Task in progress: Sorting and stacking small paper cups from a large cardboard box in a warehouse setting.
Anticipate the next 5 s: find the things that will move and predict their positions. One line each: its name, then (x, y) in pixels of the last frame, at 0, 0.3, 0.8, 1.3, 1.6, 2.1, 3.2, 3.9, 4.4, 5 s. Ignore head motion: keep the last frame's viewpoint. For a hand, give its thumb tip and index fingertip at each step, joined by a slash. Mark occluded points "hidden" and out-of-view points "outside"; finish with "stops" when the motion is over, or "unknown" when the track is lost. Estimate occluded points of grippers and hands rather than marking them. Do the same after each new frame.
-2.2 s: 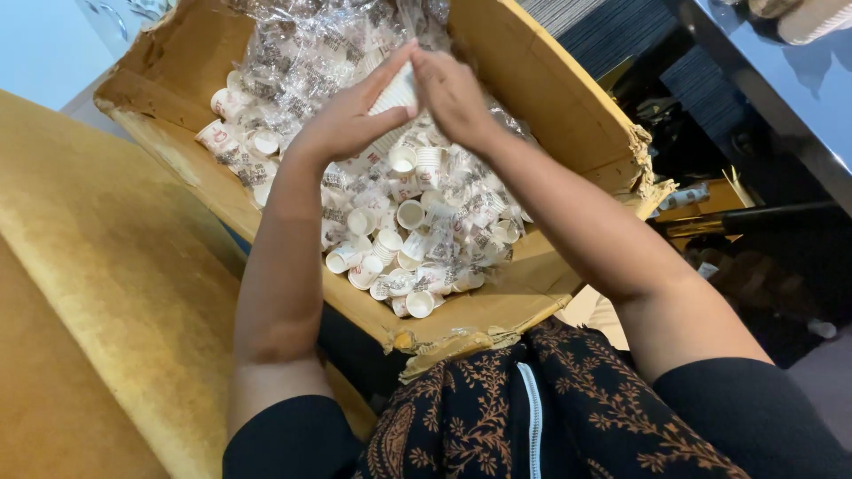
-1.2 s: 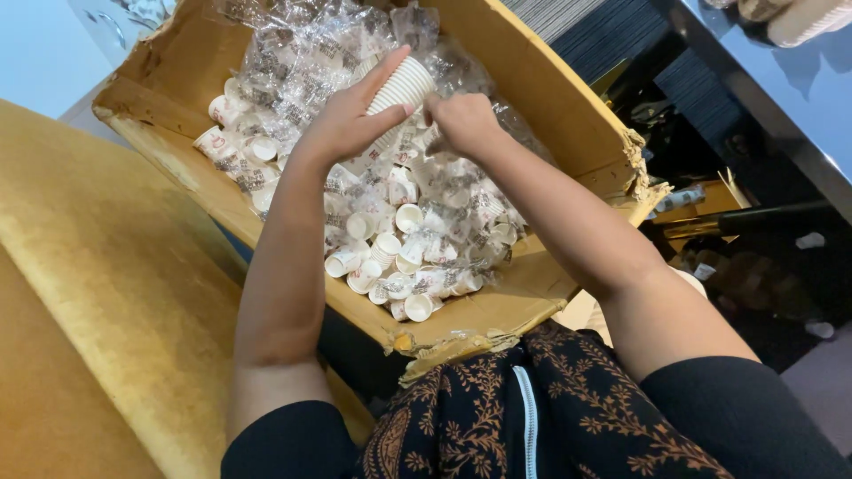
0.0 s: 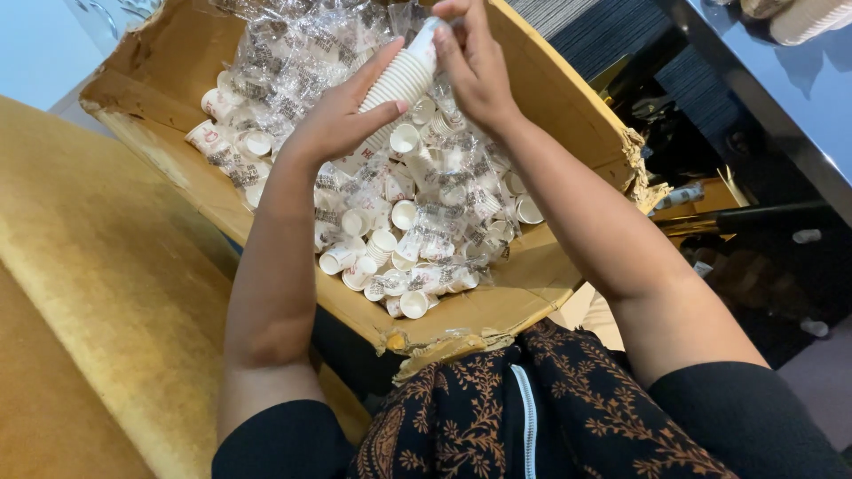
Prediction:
tall stack of white paper cups: (397, 85) (395, 85) (393, 84) (383, 77) (387, 86) (384, 85) (390, 93) (370, 71) (386, 88) (385, 78)
small white paper cup: (405, 137) (405, 137) (419, 135) (433, 36) (423, 52) hidden hidden hidden hidden hidden
small white paper cup: hidden hidden hidden hidden hidden hidden hidden (396, 218) (401, 218) (457, 29)
left hand: (406, 108)/(399, 36) (412, 111)/(408, 40) (409, 107)/(405, 37) (397, 96)/(388, 23) (408, 106)/(398, 34) (404, 108)/(397, 39) (409, 116)/(408, 45) (394, 97)/(383, 24) (414, 113)/(409, 38) (399, 102)/(389, 27)
right hand: (440, 29)/(441, 13) (448, 24)/(435, 17) (427, 169)/(425, 161) (438, 35)/(438, 15) (429, 44)/(433, 22) (394, 199)/(392, 193) (407, 190)/(410, 184) (481, 14)/(457, 27) (416, 224)/(422, 223) (465, 10)/(469, 44)

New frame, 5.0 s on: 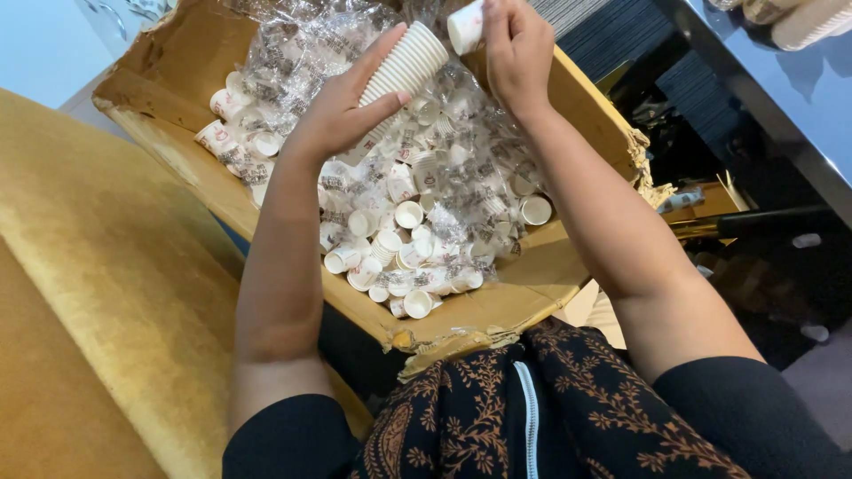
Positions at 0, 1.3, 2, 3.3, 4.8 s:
tall stack of white paper cups: (402, 69) outside outside outside hidden
left hand: (408, 99)/(399, 26) (806, 90)/(813, 137) (687, 221)/(709, 198) (638, 466)/(662, 456) (450, 136)/(455, 115)
right hand: (473, 10)/(476, 43) (788, 146)/outside outside (602, 113)/(596, 100) (424, 211)/(416, 202)

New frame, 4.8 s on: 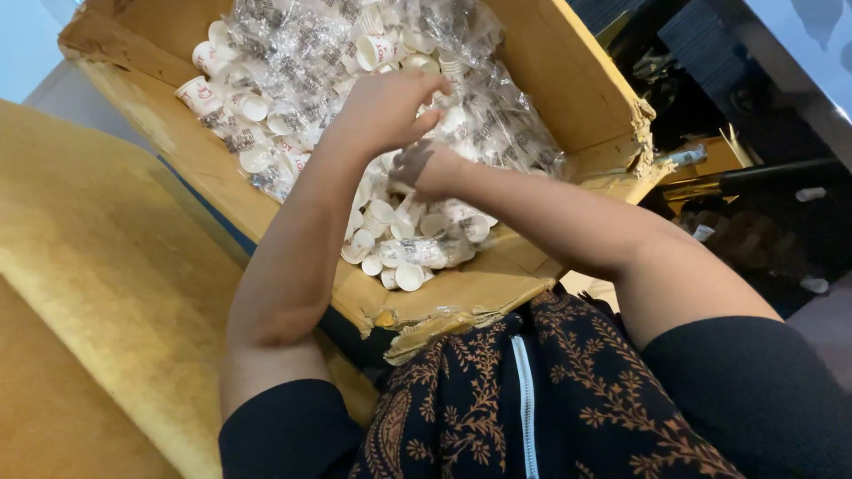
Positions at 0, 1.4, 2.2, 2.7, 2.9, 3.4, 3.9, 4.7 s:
stack of red-printed white paper cups: hidden hidden (428, 57) (403, 95) (400, 98) (357, 79) (351, 68) (399, 111)
left hand: (439, 113)/(443, 90) (426, 105)/(400, 54) (470, 81)/(435, 28) (437, 101)/(398, 52) (420, 114)/(396, 75) (384, 84)/(352, 36) (388, 56)/(350, 61) (419, 134)/(405, 98)
right hand: (414, 193)/(406, 183) (403, 55)/(405, 2) (415, 222)/(399, 196) (404, 201)/(408, 198) (402, 178)/(404, 171) (408, 17)/(412, 1) (397, 153)/(395, 146) (446, 187)/(442, 173)

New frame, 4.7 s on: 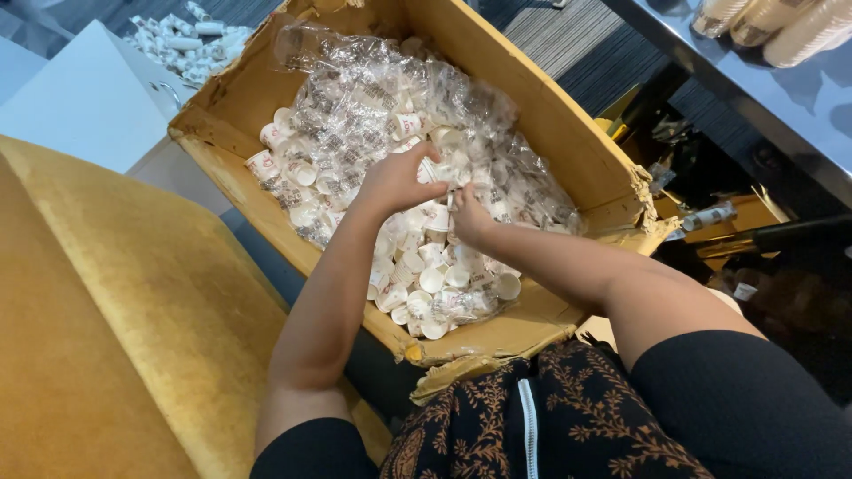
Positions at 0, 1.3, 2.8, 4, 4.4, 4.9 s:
stack of red-printed white paper cups: (426, 172) (398, 124) (391, 136) (421, 148) stops
crumpled clear plastic wrapping: (373, 104) (373, 104) (373, 104) (483, 149) (476, 163) (486, 146)
left hand: (443, 191)/(431, 161) (432, 140)/(405, 87) (421, 142)/(383, 86) (451, 158)/(425, 135) stops
right hand: (470, 236)/(467, 223) (407, 137)/(409, 139) (410, 95)/(403, 100) (460, 211)/(443, 196) (450, 200)/(437, 196) (451, 192)/(433, 176)

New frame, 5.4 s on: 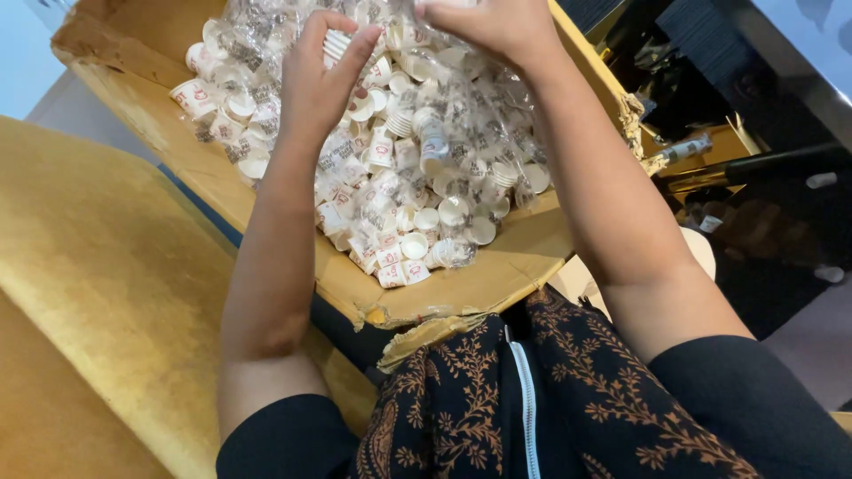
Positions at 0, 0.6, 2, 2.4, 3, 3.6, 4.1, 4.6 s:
stack of red-printed white paper cups: (338, 49) (366, 76) hidden (342, 54) (328, 54) (358, 73) (367, 70) (358, 78)
few nested white paper cups: (439, 8) (381, 29) hidden hidden hidden hidden hidden hidden
blue-printed white paper cup: (434, 152) (434, 152) (434, 152) (434, 152) (434, 152) (434, 152) (432, 143) (369, 60)
crumpled clear plastic wrapping: (466, 106) (466, 106) (420, 107) (452, 87) stops
left hand: (376, 35)/(355, 36) (410, 94)/(381, 40) unknown
right hand: (429, 17)/outside (395, 50)/(391, 45) (409, 166)/(388, 130) (404, 171)/(400, 157) (401, 134)/(401, 120) (373, 35)/(387, 70) (414, 188)/(413, 181) (375, 34)/(380, 64)

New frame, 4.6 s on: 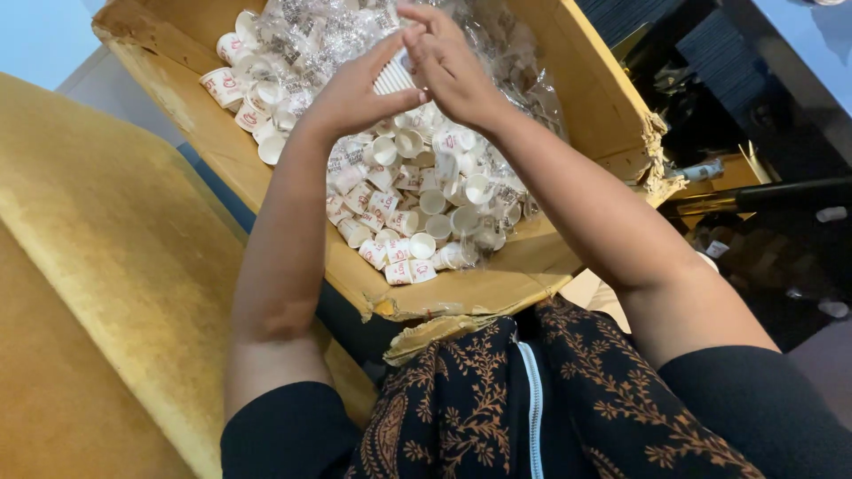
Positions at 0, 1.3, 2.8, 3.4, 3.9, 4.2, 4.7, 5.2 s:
stack of red-printed white paper cups: (393, 77) (394, 81) (412, 84) (395, 43) (410, 67) (413, 78) (390, 24) (415, 67)
left hand: (425, 97)/(411, 26) (422, 102)/(410, 45) (435, 112)/(433, 31) (421, 66)/(403, 13) (432, 89)/(424, 12) (436, 101)/(427, 12) (416, 37)/outside (430, 94)/(425, 19)
right hand: (414, 36)/(414, 66) (411, 53)/(400, 10) (444, 24)/(448, 42) (428, 71)/(413, 71) (432, 122)/(451, 107) (433, 32)/(436, 63) (431, 174)/(424, 169) (443, 44)/(465, 51)

